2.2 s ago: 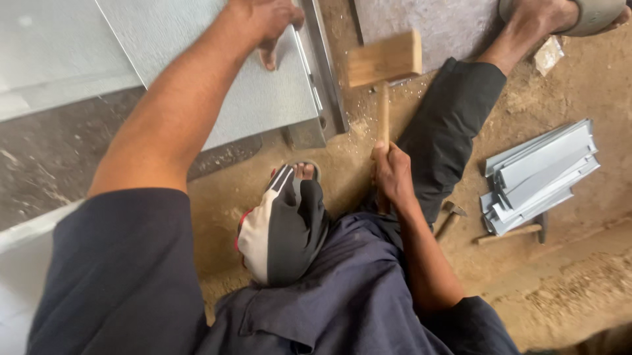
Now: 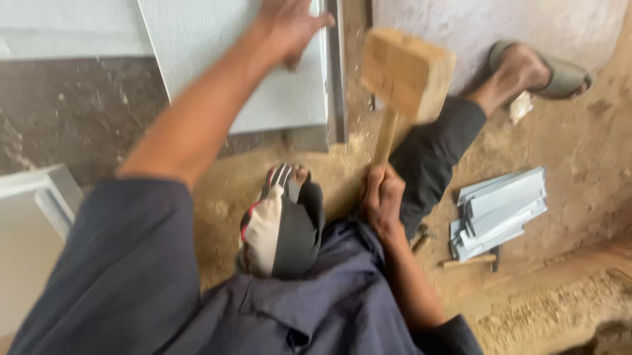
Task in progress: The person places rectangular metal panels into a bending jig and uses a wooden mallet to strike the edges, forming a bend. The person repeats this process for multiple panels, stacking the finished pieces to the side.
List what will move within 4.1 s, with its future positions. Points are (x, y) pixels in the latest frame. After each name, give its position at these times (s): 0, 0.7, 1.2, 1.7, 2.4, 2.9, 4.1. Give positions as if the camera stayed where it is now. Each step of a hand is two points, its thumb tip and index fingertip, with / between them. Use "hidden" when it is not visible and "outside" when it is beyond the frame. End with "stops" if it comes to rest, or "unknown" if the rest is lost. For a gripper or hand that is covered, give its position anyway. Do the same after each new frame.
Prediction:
wooden mallet: (403, 87) (348, 51) (404, 38) outside outside outside outside
left hand: (314, 61)/(338, 13) (338, 122)/(326, 99) (338, 120)/(326, 93) (336, 88)/(323, 70) (335, 83)/(325, 61) (333, 88)/(324, 63) (320, 90)/(312, 63)
right hand: (378, 161)/(368, 180) (353, 148)/(357, 159) (367, 122)/(362, 135) (347, 105)/(352, 116) (358, 78)/(349, 86) (360, 66)/(358, 97) (348, 77)/(341, 107)

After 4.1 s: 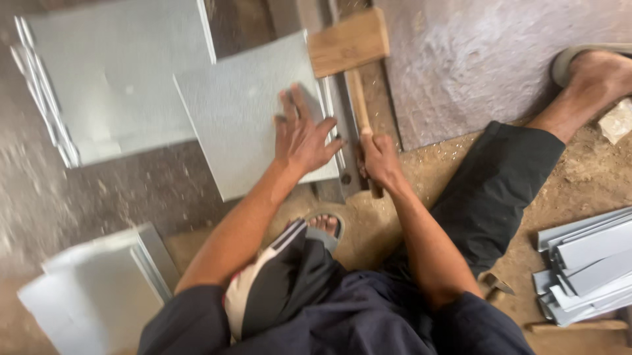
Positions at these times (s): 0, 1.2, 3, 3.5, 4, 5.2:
wooden mallet: (350, 53) (414, 66) (408, 150) (382, 159) (423, 132) (423, 132)
rectangular galvanized metal panel: (257, 116) (261, 114) hidden hidden (259, 122) (348, 149)
right hand: (366, 128)/(364, 157) (393, 145)/(380, 168) (408, 221)/(400, 237) (396, 217)/(389, 240) (409, 186)/(420, 183) (417, 154)/(412, 149)

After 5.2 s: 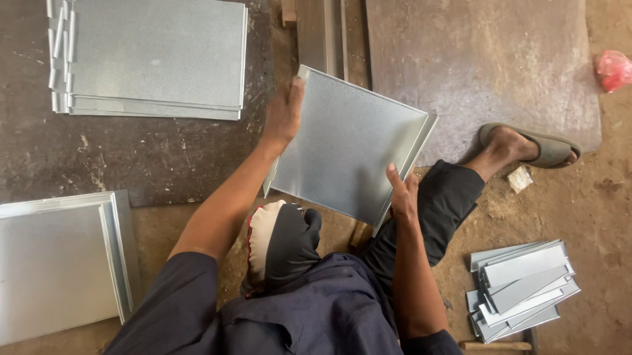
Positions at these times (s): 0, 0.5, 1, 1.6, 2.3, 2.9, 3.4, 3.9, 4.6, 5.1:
rectangular galvanized metal panel: (346, 148) (288, 95) (213, 133) (21, 235) (13, 273) (64, 258) stops
rectangular galvanized metal panel: (158, 49) (158, 49) (158, 49) (158, 49) (158, 49) (158, 49) (166, 49) (264, 72) (219, 111) (233, 108)
left hand: (294, 82)/(297, 85) (313, 138)/(307, 122) (262, 177)/(260, 166) (99, 247)/(74, 242) (93, 259)/(75, 248) (237, 113)/(229, 100) (245, 98)/(239, 81) (306, 158)/(307, 142) (237, 176)/(241, 181) (247, 152)/(252, 152)
right hand: (393, 166)/(388, 166) (345, 134)/(333, 146) (367, 192)/(359, 197) (378, 201)/(374, 205) (378, 206)/(374, 210) (397, 223)/(391, 225) (404, 233)/(397, 236) (341, 169)/(326, 172) (303, 191)/(306, 184) (349, 161)/(351, 153)

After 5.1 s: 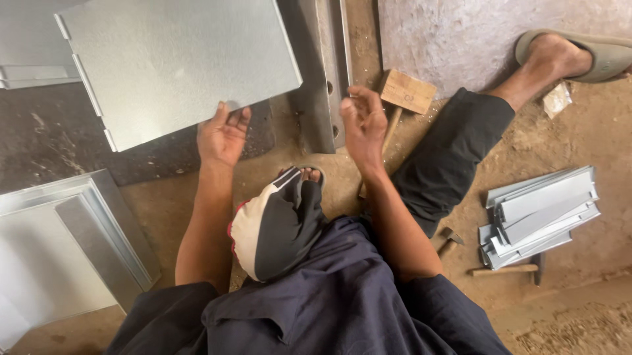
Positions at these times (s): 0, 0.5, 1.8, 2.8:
rectangular galvanized metal panel: (180, 61) (246, 72) (228, 44) (238, 18)
left hand: (223, 105)/(229, 103) (281, 120)/(287, 119) (350, 48)/outside (333, 44)/outside
right hand: (346, 104)/(349, 92) (346, 110)/(340, 111) (352, 111)/(345, 117) (328, 45)/(331, 23)

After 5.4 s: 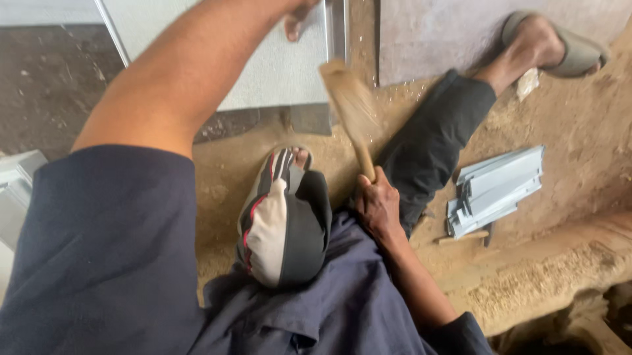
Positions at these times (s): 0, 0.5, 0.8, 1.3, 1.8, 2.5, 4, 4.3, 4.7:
wooden mallet: (354, 113) (380, 103) (349, 62) (432, 52) (368, 2) outside outside outside outside
rectangular galvanized metal panel: hidden hidden hidden (219, 26) (220, 10) (218, 9) outside stops
right hand: (363, 181)/(363, 182) (368, 167)/(366, 168) (366, 144)/(366, 155) (381, 147)/(369, 150) (369, 118)/(368, 130) (394, 97)/(382, 106) (386, 67)/(366, 85) (370, 59)/(356, 76) (380, 43)/(362, 66)

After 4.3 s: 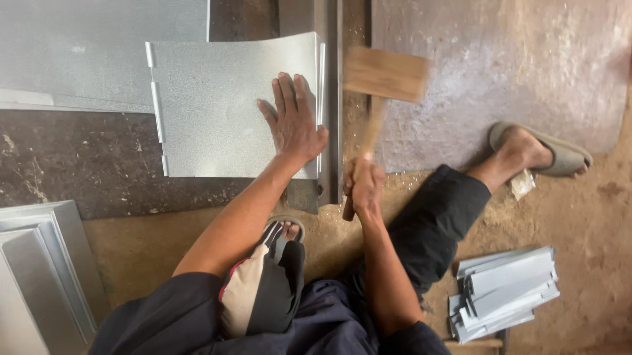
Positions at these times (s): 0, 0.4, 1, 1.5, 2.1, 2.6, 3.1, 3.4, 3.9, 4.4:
wooden mallet: (384, 83) (418, 75) (360, 55) (355, 89) (363, 127) (358, 162) (358, 174) (413, 172) (402, 170) (402, 170)
rectangular galvanized metal panel: (237, 108) (235, 110) (238, 110) (236, 110) (240, 106) (237, 110) (237, 112) (245, 102) (189, 78) (270, 123)
left hand: (326, 121)/(294, 78) (323, 126)/(293, 78) (321, 125)/(294, 77) (328, 120)/(294, 75) (295, 109)/(296, 83) (296, 108)/(295, 82) (299, 107)/(298, 83) (279, 65)/(261, 16) (91, 31)/(81, 18) (251, 172)/(252, 172)
right hand: (362, 157)/(349, 170) (370, 146)/(355, 162) (355, 132)/(347, 148) (356, 152)/(345, 173) (359, 192)/(347, 210) (355, 220)/(343, 242) (354, 230)/(343, 247) (381, 206)/(366, 219) (377, 205)/(388, 198) (348, 181)/(336, 180)

